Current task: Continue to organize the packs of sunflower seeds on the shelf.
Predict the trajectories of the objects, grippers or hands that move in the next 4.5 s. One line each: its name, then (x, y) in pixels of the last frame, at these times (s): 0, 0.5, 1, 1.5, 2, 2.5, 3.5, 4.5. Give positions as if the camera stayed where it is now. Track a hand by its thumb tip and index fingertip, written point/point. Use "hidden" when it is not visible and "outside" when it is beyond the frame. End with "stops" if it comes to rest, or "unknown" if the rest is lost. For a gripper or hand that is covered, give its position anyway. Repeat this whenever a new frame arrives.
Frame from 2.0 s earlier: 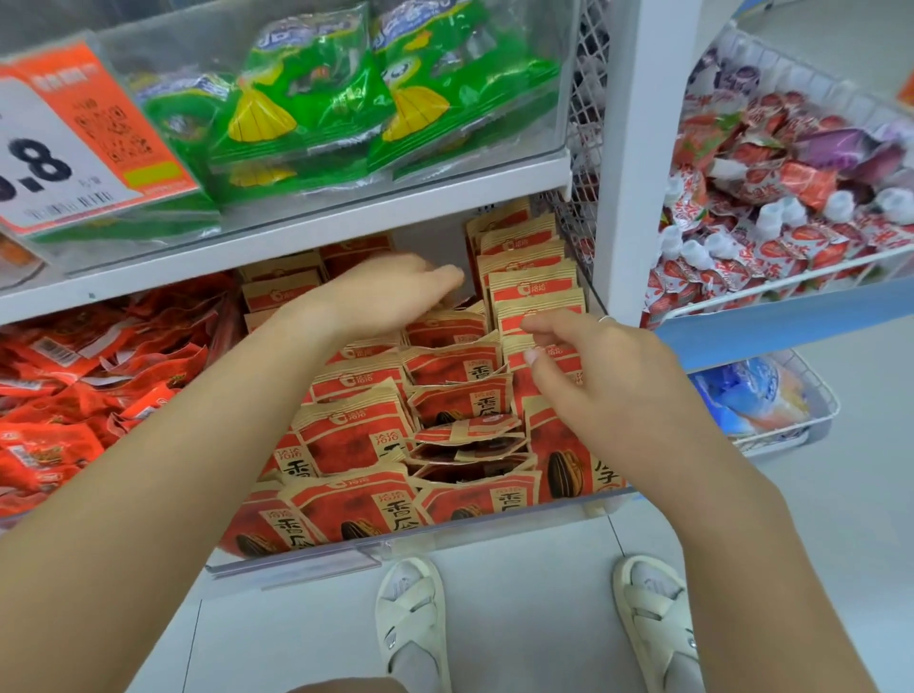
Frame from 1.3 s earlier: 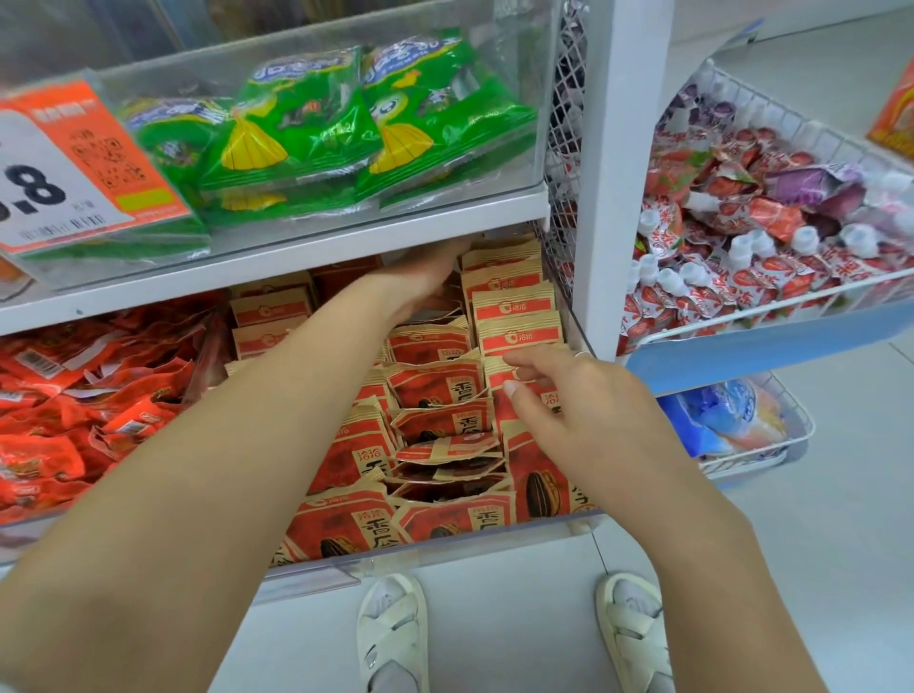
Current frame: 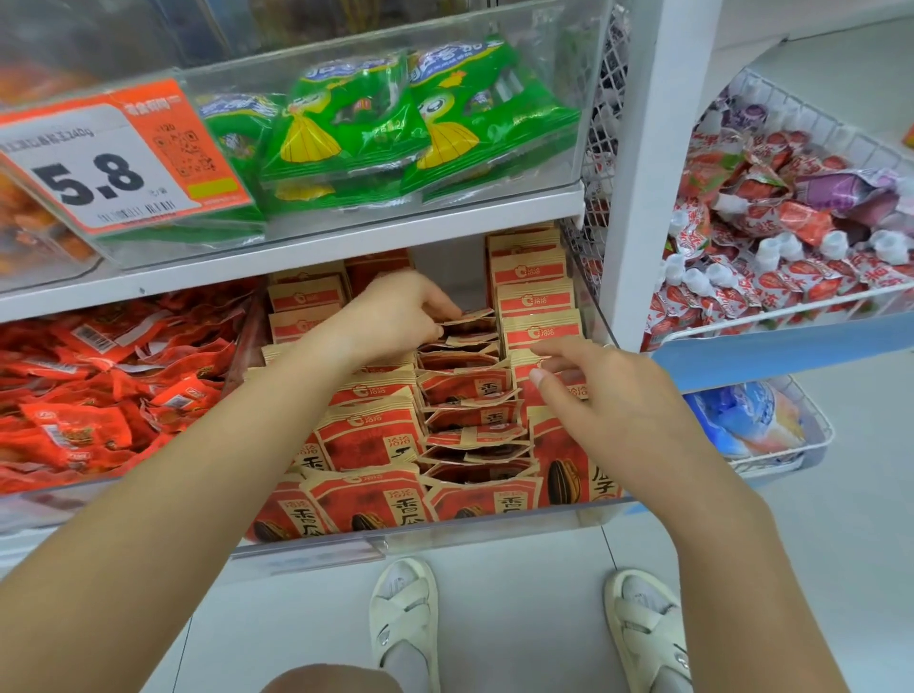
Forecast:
red and tan sunflower seed pack: (466, 323) (491, 324) (604, 307) (575, 369) (501, 342) (508, 320) (531, 324) (580, 373)
left hand: (432, 328)/(458, 312) (445, 301)/(473, 287) (484, 268)/(491, 239) (549, 394)/(559, 337) (465, 371)/(483, 316) (462, 401)/(420, 282) (570, 432)/(510, 279) (556, 453)/(569, 318)
right hand: (533, 364)/(525, 336) (512, 337)/(522, 268) (651, 265)/(625, 289) (607, 303)/(583, 317) (545, 348)/(530, 313) (544, 348)/(539, 290) (562, 359)/(551, 294) (718, 279)/(653, 198)

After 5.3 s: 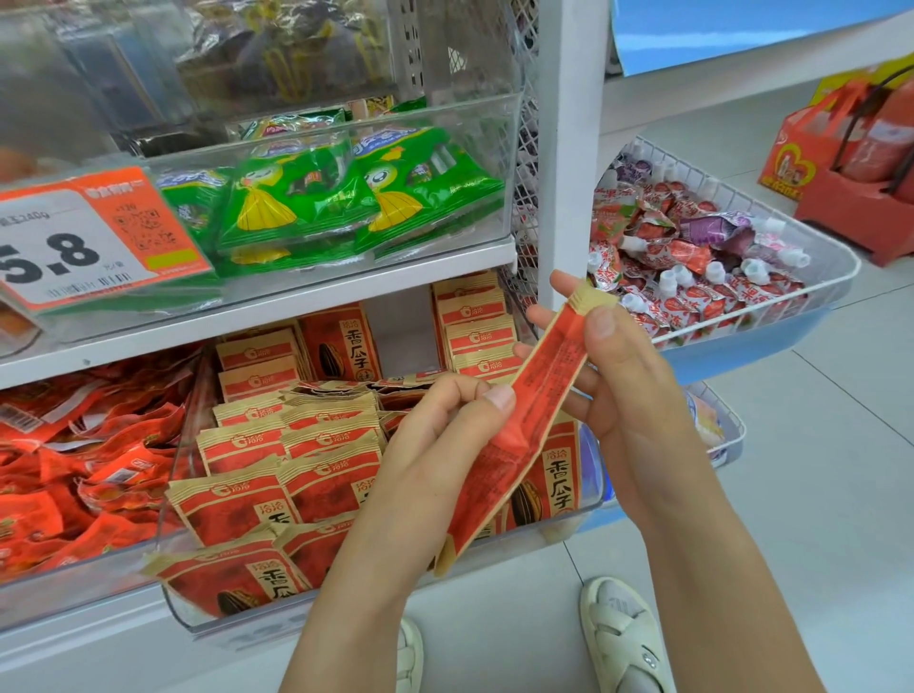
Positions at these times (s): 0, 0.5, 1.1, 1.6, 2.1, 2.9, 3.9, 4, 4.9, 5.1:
red and tan sunflower seed pack: (523, 424) (520, 424) (581, 358) (551, 293) (541, 306) (495, 283) (540, 409) (536, 443) (495, 478) (495, 472)
left hand: (507, 389)/(498, 410) (515, 391)/(512, 409) (504, 433)/(485, 445) (486, 405)/(498, 413) (477, 400)/(489, 426) (442, 378)/(483, 377) (483, 437)/(487, 375) (472, 410)/(452, 348) (461, 388)/(451, 407) (456, 390)/(469, 408)
right hand: (600, 322)/(541, 277) (576, 320)/(539, 301) (664, 272)/(616, 254) (486, 408)/(510, 295) (496, 402)/(507, 292) (531, 371)/(549, 272) (583, 316)/(551, 344) (551, 330)/(533, 378) (500, 369)/(513, 433) (510, 367)/(508, 424)

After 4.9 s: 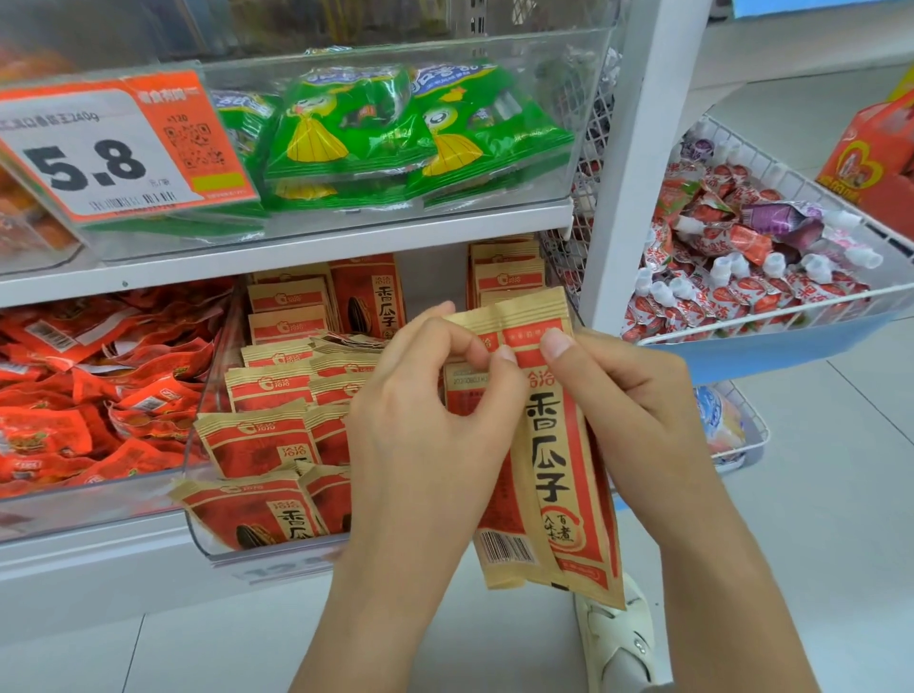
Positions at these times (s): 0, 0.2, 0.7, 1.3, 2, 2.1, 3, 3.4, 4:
red and tan sunflower seed pack: (534, 446) (536, 439) (552, 426) (555, 294) (600, 271) (600, 272) (613, 330) (564, 390) (548, 395)
left hand: (509, 348)/(494, 368) (503, 350)/(515, 371) (522, 327)/(520, 326) (519, 346)/(479, 323) (525, 363)/(525, 367) (517, 366)/(515, 385) (548, 367)/(569, 341) (522, 312)/(516, 311) (483, 322)/(504, 330)
right hand: (555, 332)/(553, 403) (569, 330)/(549, 393) (596, 309)/(588, 390) (567, 330)/(544, 291) (563, 322)/(583, 272) (564, 322)/(586, 272) (619, 310)/(578, 256) (551, 387)/(524, 296) (548, 375)/(506, 309)

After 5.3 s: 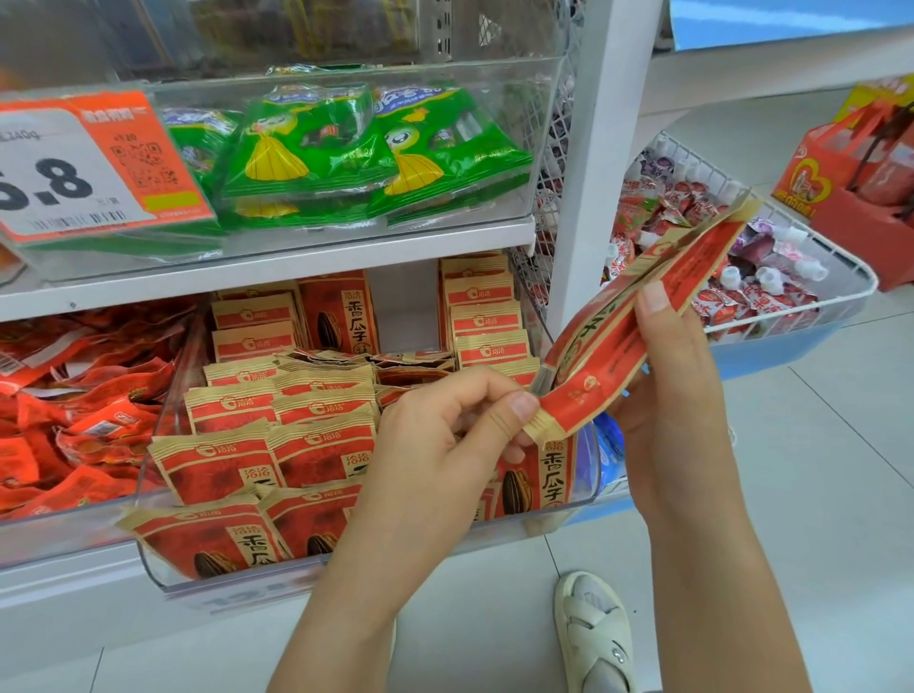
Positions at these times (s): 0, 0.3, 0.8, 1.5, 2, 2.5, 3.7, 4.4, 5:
red and tan sunflower seed pack: (636, 317) (624, 307) (556, 283) (501, 344) (572, 403) (596, 407) (372, 332) (369, 319) (362, 312)
left hand: (528, 397)/(546, 422) (517, 390)/(530, 419) (545, 378)/(539, 332) (510, 391)/(494, 367) (508, 423)/(522, 412) (563, 443)/(559, 407) (412, 369)/(388, 333) stops
right hand: (638, 300)/(611, 280) (626, 304)/(611, 270) (563, 337)/(625, 240) (518, 370)/(523, 329) (582, 324)/(564, 266) (635, 378)/(632, 387) (428, 301)/(426, 300) (429, 298)/(430, 280) (397, 313)/(387, 256)

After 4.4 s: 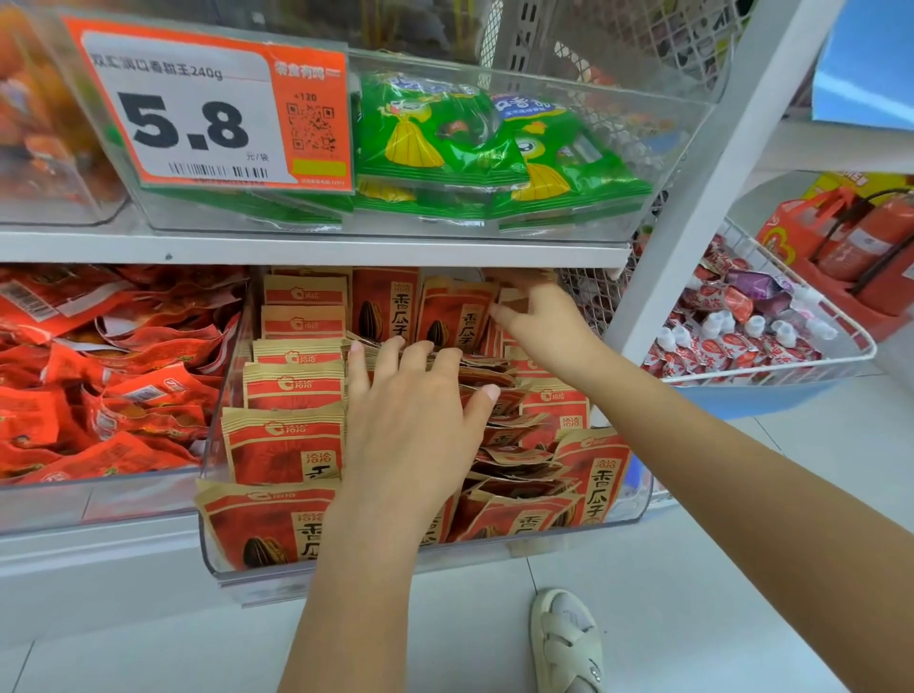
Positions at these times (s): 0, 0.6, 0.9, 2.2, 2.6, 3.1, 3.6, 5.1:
red and tan sunflower seed pack: (457, 317) (446, 309) (440, 305) (458, 303) stops
red and tan sunflower seed pack: (483, 366) (483, 366) (483, 366) (483, 366) (468, 360) (480, 335) (655, 256) (632, 391)
left hand: (495, 370)/(460, 332) (496, 369)/(458, 330) (495, 368)/(459, 331) (491, 370)/(461, 337) (480, 355)/(428, 307) (470, 354)/(421, 331) (577, 316)/(570, 303) (569, 388)/(578, 348)
right hand: (491, 304)/(488, 286) (453, 313)/(448, 255) (420, 318)/(437, 271) (462, 322)/(454, 328) (480, 369)/(451, 346) (491, 306)/(476, 299) (695, 163)/(701, 169) (659, 350)/(609, 370)

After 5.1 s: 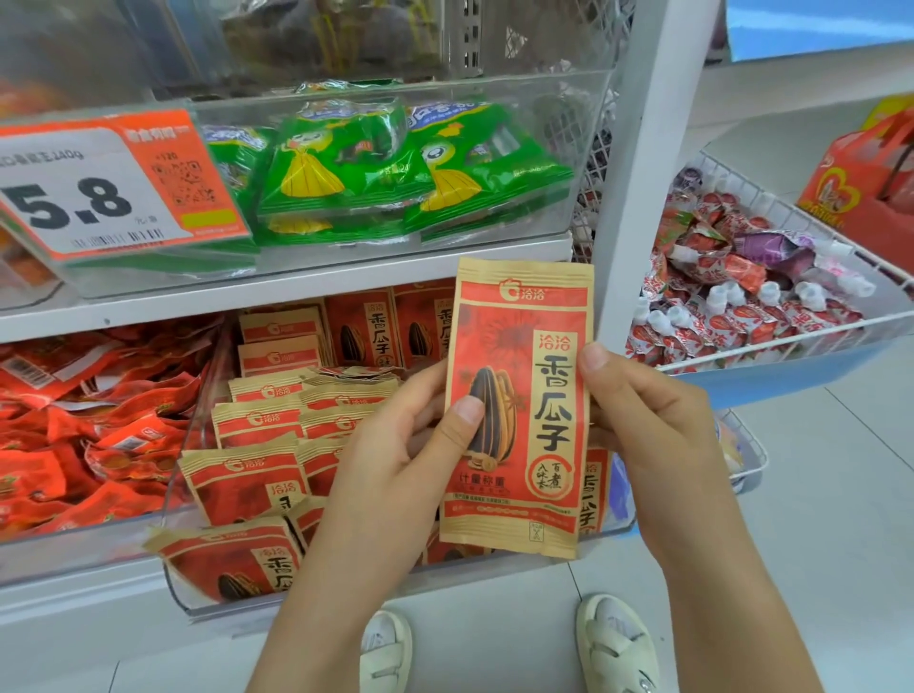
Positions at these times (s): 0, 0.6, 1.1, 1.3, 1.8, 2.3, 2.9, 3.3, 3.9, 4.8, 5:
red and tan sunflower seed pack: (517, 407) (494, 413) (459, 420) (460, 425) (478, 424) (514, 477) (493, 448) (516, 410) (501, 422) (604, 358) (574, 362)
left hand: (481, 405)/(504, 357) (559, 454)/(473, 347) (477, 408)/(458, 356) (480, 418)/(468, 378) (493, 423)/(461, 367) (520, 479)/(513, 433) (517, 426)/(504, 404) (540, 414)/(512, 362) (502, 414)/(496, 417) (528, 447)/(524, 429) (523, 450)/(525, 447)
right hand: (585, 350)/(534, 378) (524, 371)/(515, 341) (524, 395)/(537, 273) (532, 384)/(542, 282) (556, 364)/(540, 289) (580, 363)/(596, 352) (515, 393)/(529, 314) (529, 397)/(510, 320) (498, 453)/(509, 364) (543, 399)/(536, 386) (522, 397)/(548, 395)

